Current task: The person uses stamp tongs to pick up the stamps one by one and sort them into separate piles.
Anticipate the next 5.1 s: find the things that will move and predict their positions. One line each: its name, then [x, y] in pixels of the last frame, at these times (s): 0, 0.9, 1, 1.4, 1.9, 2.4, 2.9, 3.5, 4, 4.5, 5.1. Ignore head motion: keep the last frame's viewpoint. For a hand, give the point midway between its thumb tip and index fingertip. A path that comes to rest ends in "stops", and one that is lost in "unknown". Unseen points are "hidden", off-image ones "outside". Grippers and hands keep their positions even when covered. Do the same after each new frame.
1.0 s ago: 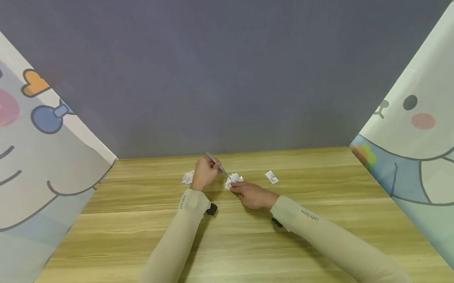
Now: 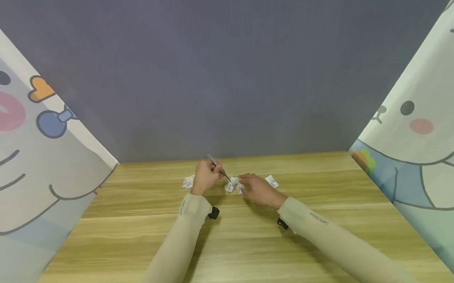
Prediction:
metal stamp tongs: [219, 167] [235, 165] [241, 165] [249, 167] [243, 172] [243, 173] [242, 171] [236, 166] [240, 169] [241, 169] [244, 170]
small white postage stamp: [234, 183] [253, 186] [258, 187] [258, 187] [258, 187] [258, 187] [257, 186] [253, 187] stops
left hand: [220, 168] [238, 166] [243, 166] [252, 168] [244, 172] [244, 173] [242, 170] [237, 166] [241, 169] [242, 169] [245, 170]
right hand: [239, 189] [261, 182] [265, 182] [276, 186] [275, 193] [274, 193] [263, 196] [253, 197] [256, 200] stops

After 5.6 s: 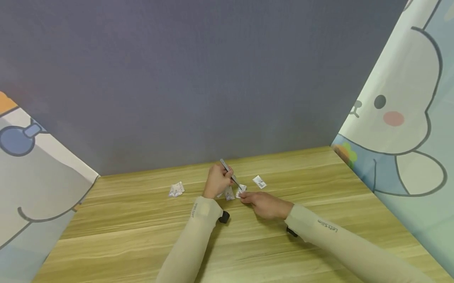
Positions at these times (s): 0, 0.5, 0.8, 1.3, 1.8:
metal stamp tongs: [231, 174] [235, 173] [246, 170] [252, 170] [236, 166]
small white postage stamp: [241, 190] [245, 188] [256, 187] [260, 183] [262, 184]
left hand: [232, 174] [236, 171] [247, 169] [252, 167] [236, 165]
right hand: [246, 203] [258, 195] [268, 187] [274, 189] [264, 189]

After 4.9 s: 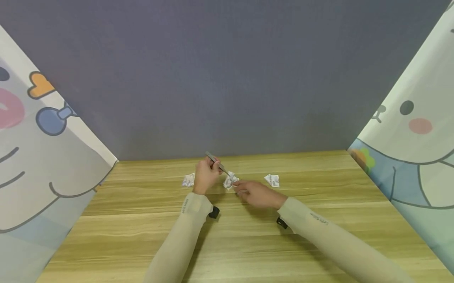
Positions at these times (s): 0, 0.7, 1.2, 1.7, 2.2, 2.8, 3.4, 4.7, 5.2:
metal stamp tongs: [219, 165] [228, 158] [245, 158] [257, 163] [255, 164] [222, 169] [214, 170] [219, 170] [219, 169]
small white postage stamp: [233, 178] [242, 173] [258, 174] [269, 179] stops
left hand: [218, 163] [230, 157] [246, 157] [259, 162] [256, 164] [224, 168] [217, 173] stops
right hand: [235, 193] [263, 174] [276, 172] [280, 176] [279, 179] [254, 197] [230, 195] [233, 200] [234, 200]

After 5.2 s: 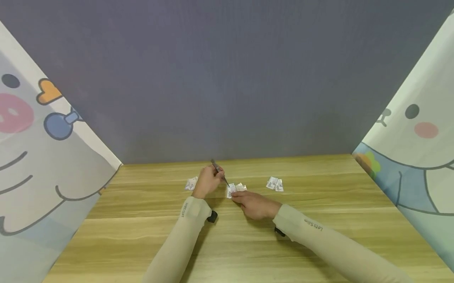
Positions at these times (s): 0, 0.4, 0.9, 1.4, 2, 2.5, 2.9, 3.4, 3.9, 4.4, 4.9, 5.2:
metal stamp tongs: [221, 173] [220, 172] [220, 171] [222, 171] [223, 170] [222, 174] [222, 174] [211, 166] [212, 165] [231, 166] [254, 164] [263, 167]
small white postage stamp: [231, 190] [231, 190] [231, 190] [231, 190] [231, 189] [231, 190] [228, 186] [222, 182] [224, 181] [242, 183] [267, 179] [274, 184]
left hand: [222, 175] [221, 174] [222, 176] [225, 176] [225, 173] [225, 176] [222, 172] [213, 167] [214, 166] [234, 167] [258, 165] [266, 168]
right hand: [236, 204] [236, 204] [236, 203] [237, 204] [237, 204] [237, 204] [237, 202] [240, 196] [244, 190] [266, 185] [281, 180] [284, 180]

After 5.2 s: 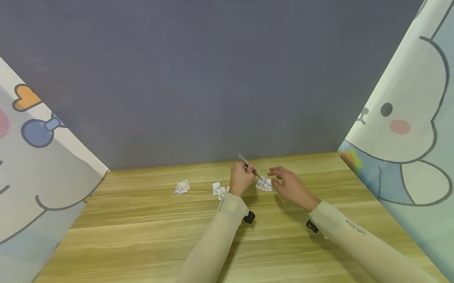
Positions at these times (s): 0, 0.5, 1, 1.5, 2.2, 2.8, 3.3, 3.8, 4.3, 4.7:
metal stamp tongs: [251, 167] [239, 164] [219, 170] [200, 172] [202, 171] [204, 172] [205, 174] [205, 174] [205, 169] [213, 163]
small white postage stamp: [216, 188] [216, 188] [216, 188] [215, 188] [215, 188] [215, 187] [216, 187] [216, 186] [217, 181] [226, 176]
left hand: [254, 168] [243, 165] [221, 170] [202, 172] [205, 172] [205, 172] [206, 175] [207, 174] [205, 168] [214, 163]
right hand: [271, 179] [264, 185] [242, 196] [220, 199] [218, 203] [218, 204] [218, 204] [217, 203] [230, 188] [244, 182]

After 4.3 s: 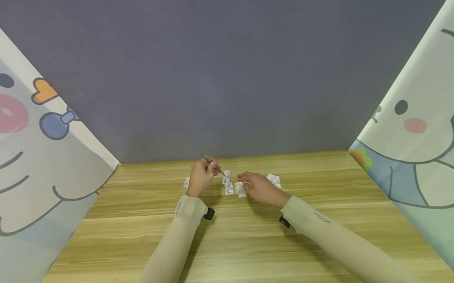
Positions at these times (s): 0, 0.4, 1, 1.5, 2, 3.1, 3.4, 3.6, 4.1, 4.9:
metal stamp tongs: [214, 165] [223, 159] [244, 162] [257, 165] [238, 162] [228, 173] [228, 173] [229, 174] [227, 174] [194, 167]
small white postage stamp: [226, 177] [236, 173] [259, 179] [269, 181] stops
small cream postage stamp: [240, 189] [240, 189] [240, 189] [240, 189] [240, 189] [240, 189] [240, 189] [240, 189] [241, 188] [210, 181]
left hand: [215, 164] [224, 160] [248, 164] [258, 166] [239, 162] [230, 173] [230, 173] [230, 175] [228, 174] [194, 167]
right hand: [239, 184] [253, 179] [270, 175] [277, 183] [272, 184] [244, 201] stops

